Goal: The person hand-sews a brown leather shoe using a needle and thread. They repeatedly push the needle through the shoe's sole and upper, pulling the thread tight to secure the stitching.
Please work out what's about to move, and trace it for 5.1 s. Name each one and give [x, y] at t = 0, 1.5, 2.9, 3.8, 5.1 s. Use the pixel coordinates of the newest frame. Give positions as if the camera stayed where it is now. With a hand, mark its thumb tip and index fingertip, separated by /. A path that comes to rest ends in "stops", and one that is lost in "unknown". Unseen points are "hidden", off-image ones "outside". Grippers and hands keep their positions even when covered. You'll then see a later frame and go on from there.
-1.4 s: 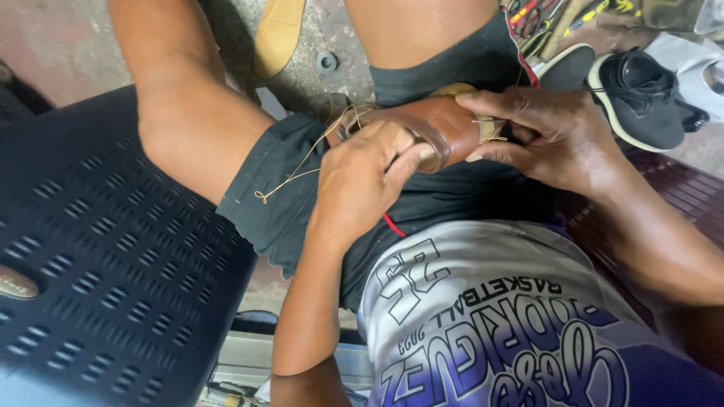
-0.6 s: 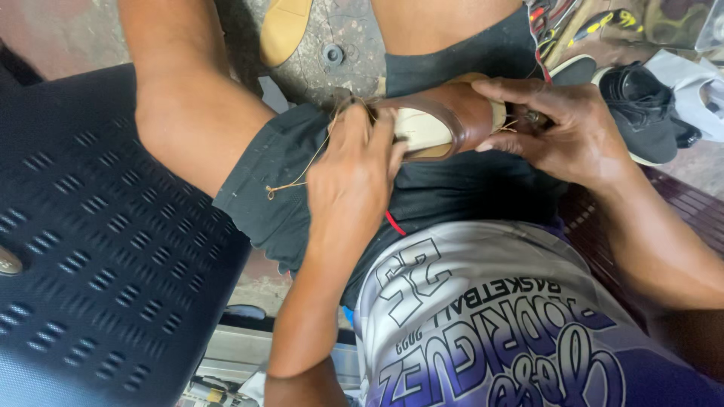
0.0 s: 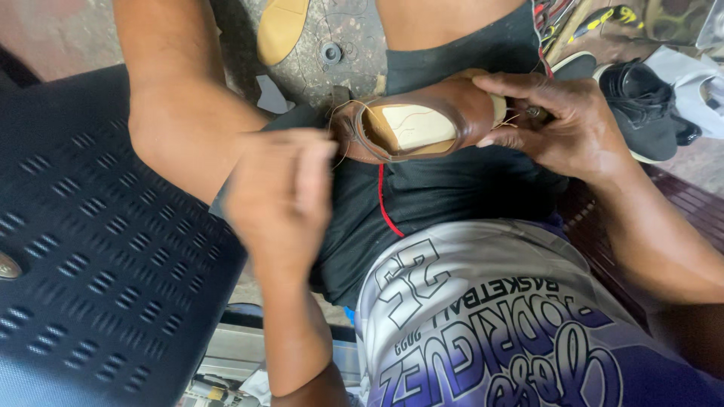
brown leather shoe: [416, 121] [415, 121] [410, 123] [406, 133] [410, 131]
stitching awl: [532, 113] [526, 114] [553, 123] hidden [503, 139]
tan thread: [342, 141] [352, 139] [498, 127] [491, 86] [506, 111]
left hand: [320, 142]/[318, 143] [313, 136]/[301, 139] [417, 150]/[425, 134] [428, 160]/[435, 152] [428, 155]/[426, 133]
right hand: [483, 140]/[484, 80] [482, 138]/[484, 79] [512, 128]/[526, 123] [506, 111]/[527, 139] [518, 150]/[500, 131]

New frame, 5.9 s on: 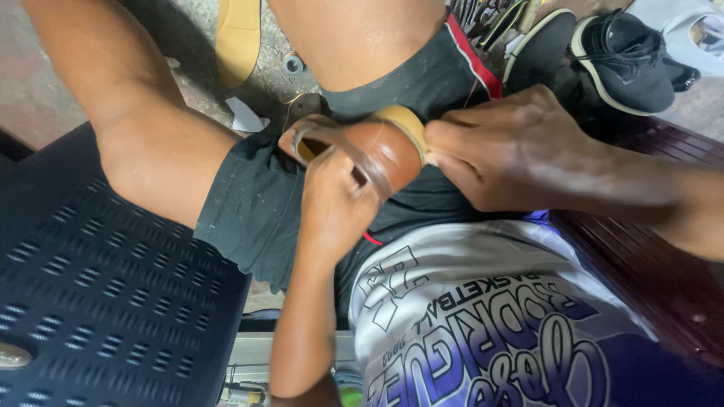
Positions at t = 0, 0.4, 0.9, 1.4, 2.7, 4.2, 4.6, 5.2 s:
brown leather shoe: [355, 147] [362, 149] [358, 151] [358, 147] [356, 152] [386, 147] [345, 166] [370, 159]
stitching awl: [437, 154] [483, 142] [488, 138] [469, 150] [435, 158] [480, 152] [513, 162] hidden
tan thread: [468, 97] [304, 212] [438, 160] [366, 183] [459, 95] [457, 146] [432, 199] [444, 155]
left hand: [377, 175]/[376, 150] [248, 239]/[245, 236] [391, 177]/[390, 165] [339, 162]/[353, 184] [375, 178]/[375, 188] [407, 173]/[410, 152] [421, 205]/[420, 126] [467, 205]/[435, 89]
right hand: [436, 150]/[458, 149] [463, 151]/[465, 143] [466, 149]/[460, 137] [445, 153]/[446, 149] [458, 160]/[456, 153] [443, 195]/[448, 135] [465, 200]/[465, 184] [644, 27]/[644, 34]

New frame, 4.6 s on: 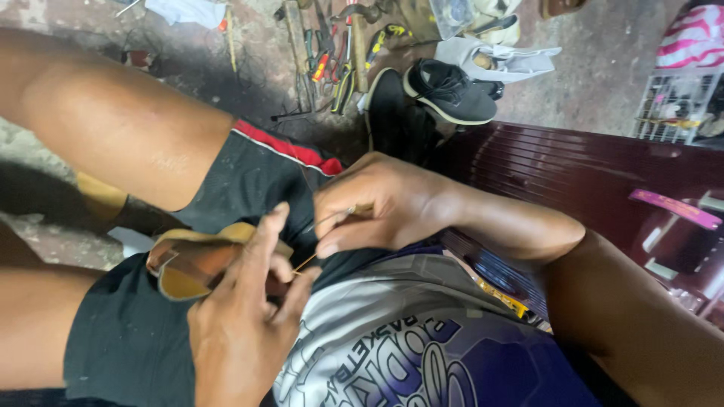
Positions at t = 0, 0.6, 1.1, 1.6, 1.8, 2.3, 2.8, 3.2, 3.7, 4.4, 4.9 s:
brown leather shoe: [213, 265] [233, 250] [231, 238] [256, 231] [254, 230] [258, 231] [255, 229] [253, 228] [257, 230] [242, 243] [260, 235]
stitching awl: [358, 209] hidden hidden [338, 207] [338, 202] [339, 201] [336, 208] [328, 211] [354, 202] hidden hidden
tan thread: [304, 263] [323, 213] [317, 229] [188, 264] [258, 252] [218, 271] [279, 214] [314, 200] [323, 222] [310, 186] [332, 219]
left hand: [307, 267]/[269, 207] [342, 255]/[258, 179] [278, 270]/[270, 244] [279, 254]/[268, 260] [226, 280]/[224, 300] [163, 335]/[163, 323] [285, 244]/[279, 248] [277, 247]/[280, 240] [286, 251]/[280, 232] [310, 255]/[292, 240] [285, 249]/[283, 234]
right hand: [326, 256]/[328, 240] [442, 62]/[445, 66] [345, 219]/[314, 201] [316, 249]/[289, 200] [311, 242]/[289, 194] [313, 237]/[289, 189] [317, 248]/[286, 191] [336, 253]/[292, 183] [334, 217]/[352, 209] [299, 251]/[316, 249] [358, 165]/[340, 172]

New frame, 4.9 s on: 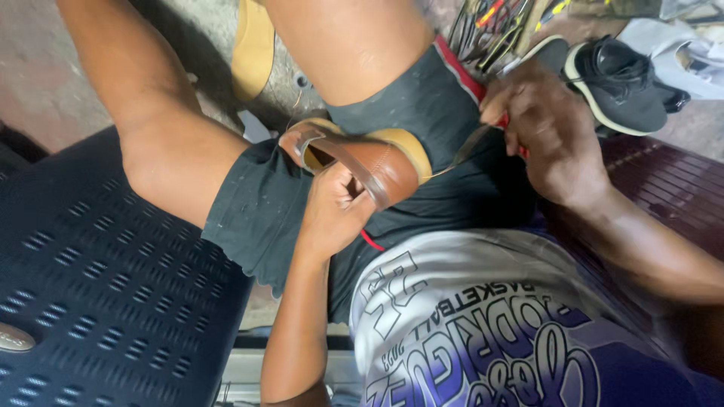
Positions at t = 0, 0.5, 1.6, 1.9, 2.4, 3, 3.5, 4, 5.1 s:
brown leather shoe: [356, 161] [356, 159] [346, 158] [341, 160] [345, 161] [360, 162] [360, 165] [362, 165] [344, 159]
stitching awl: hidden [453, 168] [417, 169] [444, 160] [459, 158] [473, 150] [476, 149] [477, 152] [418, 169]
tan thread: [455, 163] [452, 127] [462, 127] [316, 210] [287, 180] [361, 181] [367, 179] [375, 181] [461, 114]
left hand: [374, 184]/[378, 168] [379, 177]/[381, 159] [385, 183]/[383, 160] [280, 219]/[291, 222] [362, 195]/[357, 176] [347, 194]/[342, 186] [355, 187]/[349, 178] [364, 189]/[358, 185] [371, 185]/[374, 187]
right hand: [511, 114]/[486, 116] [458, 172]/[439, 155] [423, 165]/[430, 164] [428, 168]/[433, 158] [438, 169]/[439, 157] [450, 163]/[450, 156] [450, 163]/[451, 158] [451, 164]/[451, 157] [416, 175]/[431, 167]

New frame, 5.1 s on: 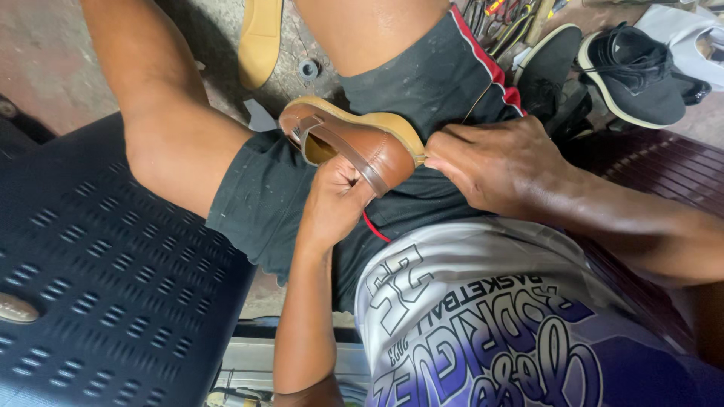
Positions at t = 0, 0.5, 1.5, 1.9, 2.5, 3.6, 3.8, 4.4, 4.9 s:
stitching awl: [430, 157] [428, 161] [423, 169] [425, 166] [421, 166] [448, 149] [464, 154] [471, 149] [469, 148]
tan thread: [477, 102] [461, 106] [453, 119] [453, 118] [449, 124] [317, 212] [288, 230] [365, 170] [351, 189]
left hand: [380, 174]/[383, 176] [367, 178]/[366, 181] [365, 183]/[371, 176] [370, 178]/[376, 168] [378, 177]/[379, 160] [272, 210]/[276, 202] [246, 234]/[246, 220] [353, 183]/[353, 183] [313, 167]/[332, 177]
right hand: [427, 164]/[444, 156] [431, 174]/[438, 158] [447, 173]/[426, 157] [459, 173]/[430, 156] [458, 174]/[430, 158] [430, 151]/[438, 145] [442, 160]/[446, 150] stops

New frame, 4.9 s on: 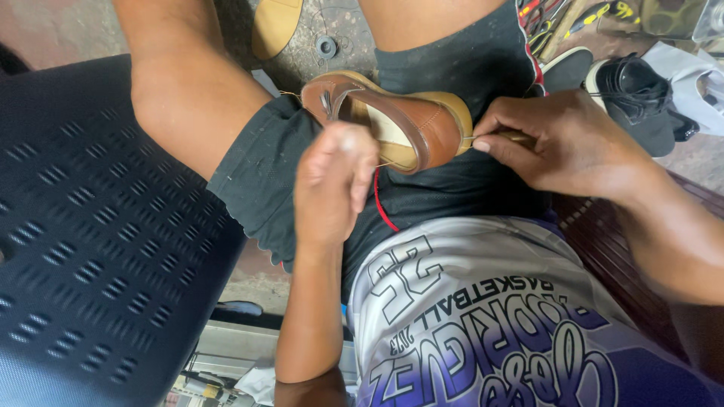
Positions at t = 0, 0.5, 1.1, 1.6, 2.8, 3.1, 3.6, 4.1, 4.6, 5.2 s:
brown leather shoe: [387, 122] [382, 119] [379, 113] [375, 123] [382, 111] [376, 110] [372, 122] [374, 120] [381, 125] [393, 114]
stitching awl: [509, 137] [463, 141] [461, 133] [478, 136] [482, 162] [536, 158] [498, 169] [466, 177] [445, 143] [494, 117]
tan thread: [385, 165] [518, 96] [518, 91] [461, 142] [405, 158] [459, 171] [463, 116] [452, 126] [484, 79] [323, 147]
left hand: [351, 136]/[369, 148] [406, 151]/[405, 154] [397, 150]/[393, 158] [393, 155]/[396, 158] [406, 159]/[403, 141] [430, 190]/[421, 121] [455, 201]/[400, 104] [455, 195]/[400, 98] [387, 168]/[384, 150] [264, 172]/[252, 189]
right hand: [482, 147]/[484, 134] [468, 146]/[485, 141] [475, 133]/[484, 134] [463, 152]/[524, 135] [449, 209]/[454, 160] [491, 189]/[497, 181] [544, 109]/[530, 90] [485, 168]/[473, 154] [422, 183]/[418, 117] [445, 148]/[450, 87]

